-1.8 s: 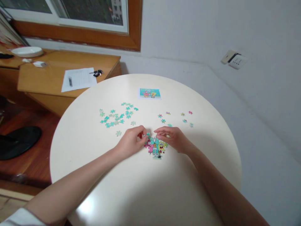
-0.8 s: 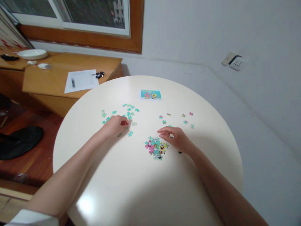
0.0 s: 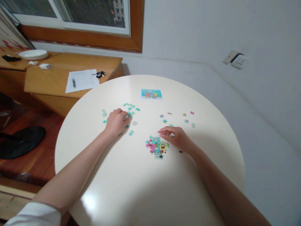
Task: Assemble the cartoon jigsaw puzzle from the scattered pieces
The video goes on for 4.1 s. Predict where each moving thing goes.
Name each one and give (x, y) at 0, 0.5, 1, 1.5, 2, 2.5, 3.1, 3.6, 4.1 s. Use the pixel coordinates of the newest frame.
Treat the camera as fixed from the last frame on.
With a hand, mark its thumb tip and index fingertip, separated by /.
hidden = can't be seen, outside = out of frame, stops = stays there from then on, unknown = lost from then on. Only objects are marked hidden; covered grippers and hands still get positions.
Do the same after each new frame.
teal jigsaw piece: (130, 116) (131, 116) (130, 117) (132, 116) (150, 130) (155, 135) (159, 139) stops
left hand: (128, 118)/(128, 116) (129, 119)/(129, 117) (129, 120)/(128, 119) (130, 118)/(130, 119) (148, 128)/(147, 131) (152, 134)/(152, 137) (155, 149)/(156, 147) stops

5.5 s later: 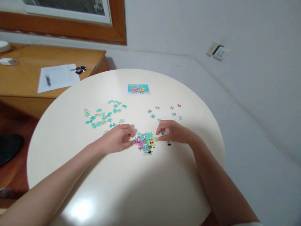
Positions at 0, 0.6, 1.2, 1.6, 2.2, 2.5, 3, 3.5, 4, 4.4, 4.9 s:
left hand: (134, 141)/(132, 140) (135, 141)/(133, 141) (133, 138)/(132, 139) (133, 139)/(131, 140) (133, 139)/(132, 140) (133, 139)/(131, 140) (133, 139)/(131, 140) (133, 138)/(132, 140) (131, 133)/(129, 137) (131, 134)/(129, 139) (133, 137)/(131, 142)
right hand: (158, 138)/(158, 137) (159, 135)/(158, 138) (158, 135)/(158, 137) (158, 134)/(158, 137) (158, 135)/(158, 137) (158, 135)/(158, 137) (158, 135)/(158, 137) (158, 135)/(158, 137) (162, 124)/(163, 127) stops

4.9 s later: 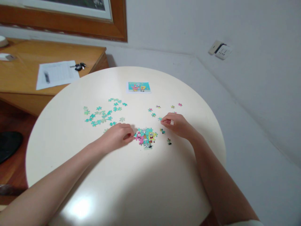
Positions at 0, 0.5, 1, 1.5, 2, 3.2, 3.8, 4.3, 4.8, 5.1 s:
left hand: (133, 136)/(131, 140) (129, 137)/(135, 143) (129, 135)/(134, 142) (126, 125)/(129, 125) (122, 121)/(124, 121) (119, 121)/(121, 121) (119, 120)/(122, 122) (117, 117)/(119, 120) (105, 109)/(108, 111) (88, 101)/(94, 101)
right hand: (163, 122)/(163, 126) (164, 132)/(158, 136) (163, 130)/(158, 132) (165, 119)/(160, 120) (167, 117)/(163, 117) (165, 117)/(161, 118) (176, 112)/(171, 110) (173, 112)/(168, 110) (174, 113)/(168, 108) (186, 110)/(182, 106)

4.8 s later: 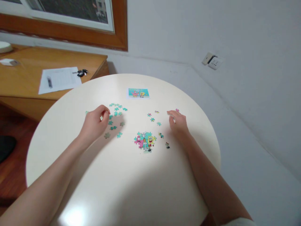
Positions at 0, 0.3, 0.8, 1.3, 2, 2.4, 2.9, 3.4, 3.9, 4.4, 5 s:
teal and pink jigsaw piece: (172, 119) (172, 119) (172, 119) (172, 119) (172, 119) (172, 119) (172, 119) (172, 118) (144, 129) (139, 133) (138, 135)
left hand: (107, 114)/(109, 116) (91, 106)/(96, 106) (98, 109)/(101, 107) (101, 111)/(104, 109) (103, 112)/(106, 111) (103, 112)/(106, 111) (103, 112)/(106, 111) (105, 113)/(108, 112) (135, 133)/(136, 129) (138, 134)/(141, 134) (134, 135)/(135, 139)
right hand: (171, 118)/(166, 113) (183, 115)/(179, 112) (172, 119)/(173, 117) (173, 119)/(174, 119) (172, 119)/(173, 119) (172, 119)/(174, 120) (173, 119)/(175, 120) (171, 117)/(174, 118) (146, 128)/(145, 129) (141, 133)/(140, 132) (144, 130)/(142, 130)

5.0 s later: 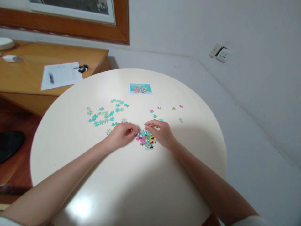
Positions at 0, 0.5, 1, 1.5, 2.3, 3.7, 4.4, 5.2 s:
right hand: (146, 127)/(144, 127) (146, 128)/(143, 129) (145, 131)/(142, 131) (146, 131)/(142, 131) (147, 127)/(145, 128) (165, 116)/(163, 116) stops

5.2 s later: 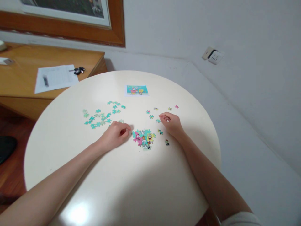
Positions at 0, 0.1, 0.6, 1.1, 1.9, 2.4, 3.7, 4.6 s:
light turquoise jigsaw piece: (158, 121) (158, 121) (158, 121) (158, 121) (158, 121) (158, 120) (149, 131) (149, 132)
left hand: (128, 130)/(130, 136) (128, 130)/(130, 136) (128, 130)/(130, 135) (128, 131)/(130, 135) (128, 131)/(130, 135) (128, 129)/(129, 134) (124, 127)/(124, 130) (124, 127)/(124, 130)
right hand: (161, 118)/(159, 118) (161, 118)/(158, 118) (161, 118)/(158, 118) (160, 118)/(158, 119) (159, 119)/(157, 120) (159, 120)/(157, 121) (156, 127)/(151, 133) (157, 126)/(152, 131)

